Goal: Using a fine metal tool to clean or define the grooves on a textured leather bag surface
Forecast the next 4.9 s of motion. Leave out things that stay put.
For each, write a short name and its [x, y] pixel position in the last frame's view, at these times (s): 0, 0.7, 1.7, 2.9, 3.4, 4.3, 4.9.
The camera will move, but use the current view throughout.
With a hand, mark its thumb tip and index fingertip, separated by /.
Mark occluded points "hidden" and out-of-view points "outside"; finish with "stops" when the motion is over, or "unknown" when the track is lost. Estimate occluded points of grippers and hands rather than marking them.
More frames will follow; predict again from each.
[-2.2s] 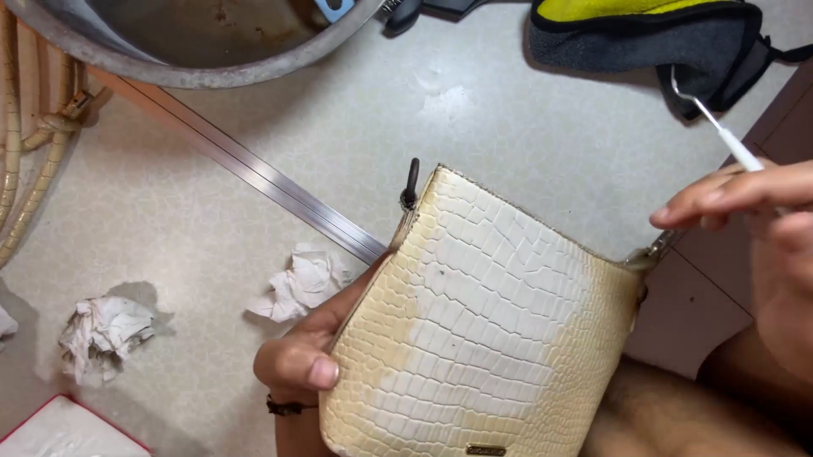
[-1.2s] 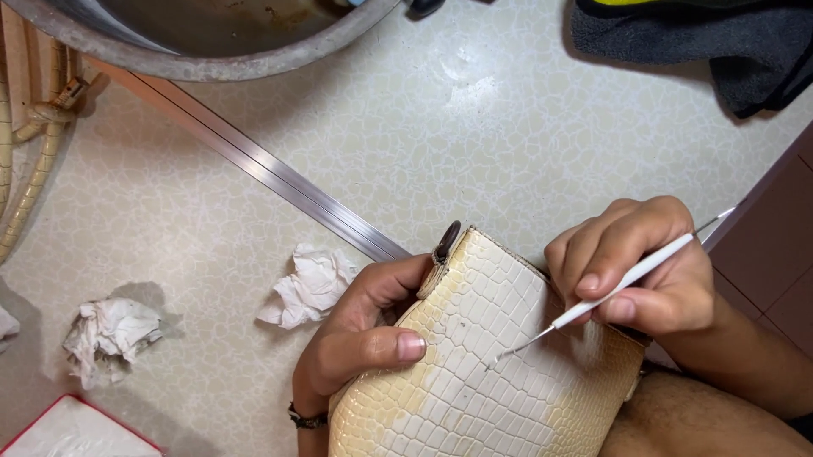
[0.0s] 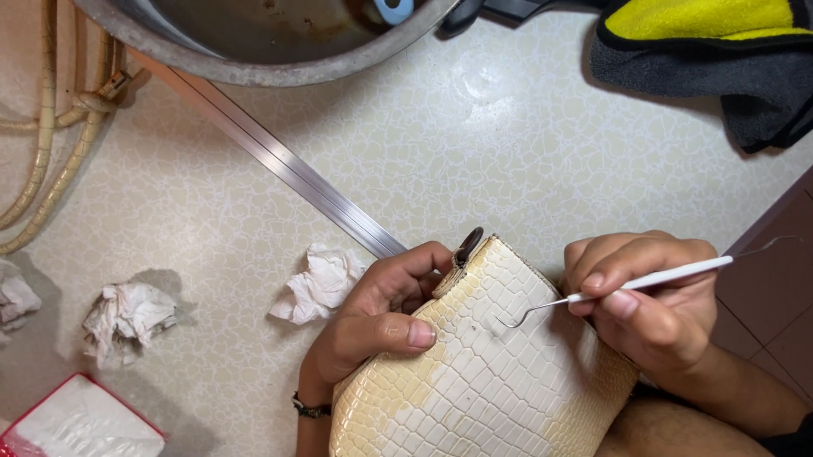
cream crocodile-textured leather bag: [480, 387] [485, 387] [487, 393] [499, 388] [507, 382] [499, 380] [481, 374]
white-handled double-ended metal pick: [650, 279] [665, 277] [720, 334] outside outside outside [810, 315]
left hand: [427, 336]/[468, 299] [425, 339]/[446, 305] [429, 334]/[452, 296] [432, 322]/[475, 278] [363, 318]/[413, 244] [357, 328]/[395, 260] [365, 334]/[399, 271]
right hand: [614, 302]/[595, 292] [619, 298]/[601, 289] [777, 352]/[691, 311] outside outside/[796, 149] outside/[793, 149] [776, 337]/[777, 295]

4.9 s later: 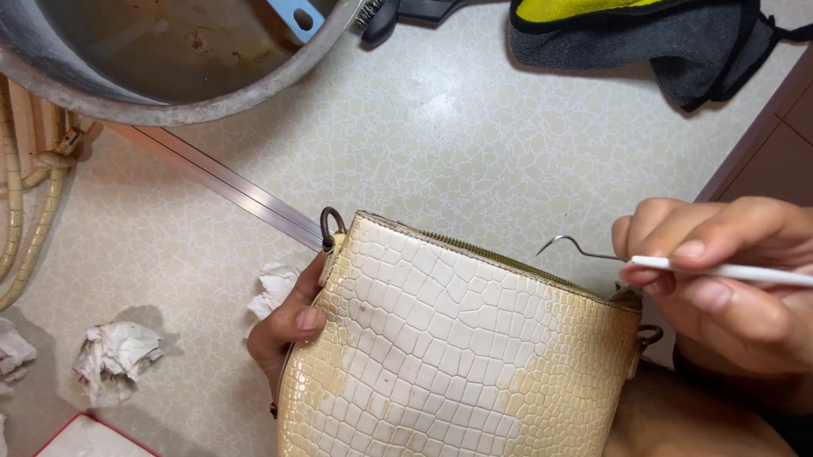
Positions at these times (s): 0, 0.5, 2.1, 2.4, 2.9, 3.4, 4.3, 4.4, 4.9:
cream crocodile-textured leather bag: [457, 368] [450, 356] [440, 384] [442, 377] [440, 376] [457, 373] stops
white-handled double-ended metal pick: [727, 270] [671, 250] hidden [588, 300] [584, 292] [625, 270] [609, 281] stops
left hand: [339, 344]/[368, 279] [330, 308]/[366, 234] [379, 320]/[405, 316] [387, 316]/[411, 323] [385, 321]/[409, 323] [382, 319]/[427, 301] [384, 316]/[422, 308] [384, 315]/[426, 303] [385, 317]/[428, 302]
right hand: [704, 296]/[692, 255] [645, 281]/[623, 260] unknown

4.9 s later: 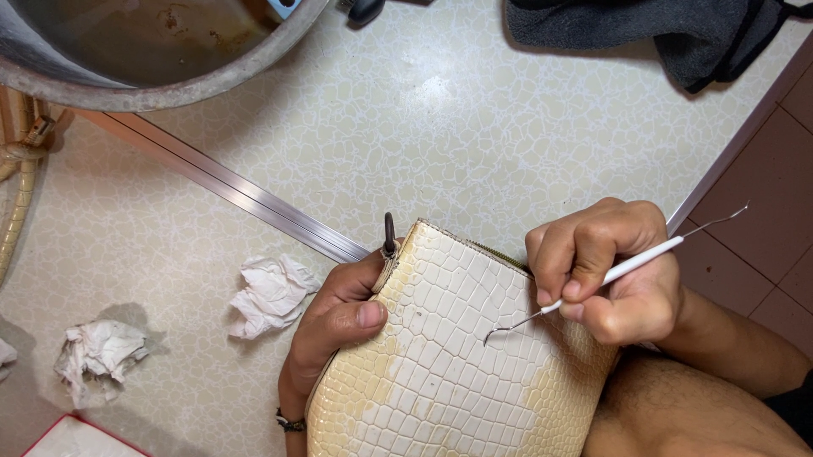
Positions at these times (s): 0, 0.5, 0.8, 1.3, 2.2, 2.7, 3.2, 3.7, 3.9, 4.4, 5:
cream crocodile-textured leather bag: [453, 369] [457, 369] [459, 369] [443, 373] [429, 379] stops
white-handled double-ended metal pick: [614, 273] [626, 251] [638, 235] [589, 280] [592, 325] [582, 330] [579, 326] stops
left hand: [378, 314]/[424, 296] [378, 314]/[431, 285] [377, 311]/[432, 280] [375, 311]/[426, 293] [383, 316]/[415, 314] stops
right hand: [562, 308]/[584, 299] [581, 295]/[596, 281] [607, 271]/[610, 254] [545, 307]/[523, 300] [530, 326]/[536, 319] [518, 341]/[525, 331] [516, 335]/[523, 327] [517, 334]/[524, 325] stops

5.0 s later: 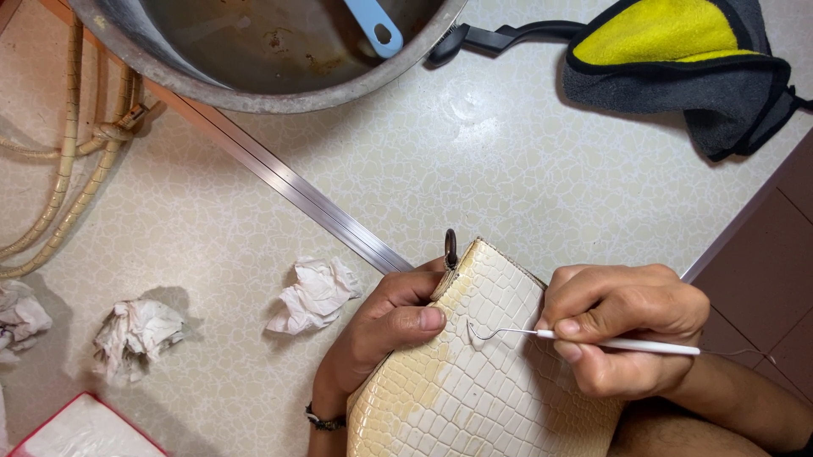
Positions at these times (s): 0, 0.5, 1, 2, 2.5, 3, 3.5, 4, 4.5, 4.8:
cream crocodile-textured leather bag: [480, 383] [480, 385] [480, 387] [493, 378] [413, 389] [396, 392] [462, 382] [473, 379] stops
white-handled double-ended metal pick: [619, 343] [618, 343] [619, 343] [623, 344] [515, 359] [477, 356] [592, 356] [618, 365] [613, 356] [614, 356]
left hand: [439, 317]/[463, 321] [440, 318]/[461, 323] [439, 317]/[462, 323] [437, 321]/[469, 319] [323, 356]/[368, 348] [307, 370]/[349, 352] [404, 332]/[429, 325] [431, 331]/[451, 336] stops
right hand: [559, 346]/[568, 339] [559, 347]/[567, 339] [556, 346]/[566, 340] [554, 342]/[570, 341] [458, 368]/[472, 367] [425, 373]/[434, 367] [527, 364]/[557, 361] [558, 362]/[589, 364] [552, 359]/[582, 358] [552, 356]/[584, 355]

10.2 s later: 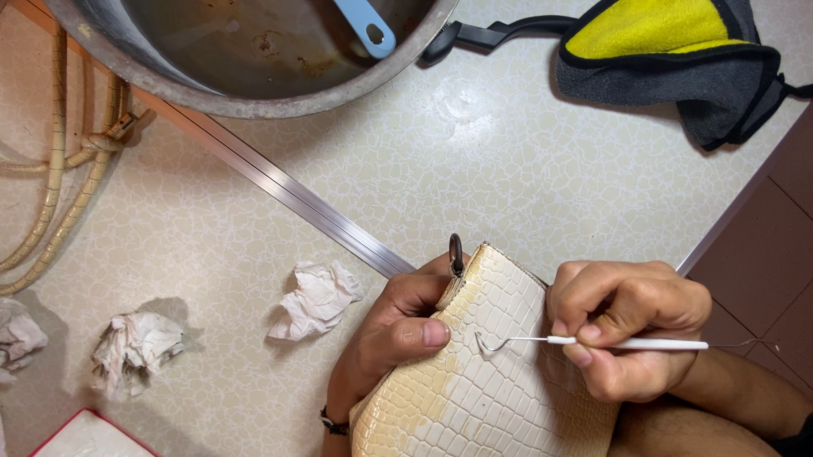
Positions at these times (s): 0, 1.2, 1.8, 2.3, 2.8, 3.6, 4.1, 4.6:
cream crocodile-textured leather bag: [485, 388] [486, 388] [486, 388] [485, 389] [486, 390] [487, 389] [482, 387] [442, 379]
white-handled double-ended metal pick: [628, 343] [629, 338] [628, 339] [627, 340] [627, 339] [627, 340] [629, 339] [558, 330]
left hand: [443, 333]/[454, 334] [443, 333]/[453, 334] [443, 332]/[454, 332] [443, 331]/[453, 336] [443, 333]/[456, 337] [442, 332]/[454, 336] [443, 330]/[458, 333] [388, 330]/[417, 344]
right hand: [568, 343]/[593, 343] [567, 345]/[594, 343] [565, 344]/[593, 343] [566, 344]/[593, 343] [567, 342]/[591, 341] [566, 344]/[593, 342] [564, 341]/[591, 342] [505, 334]/[531, 333]

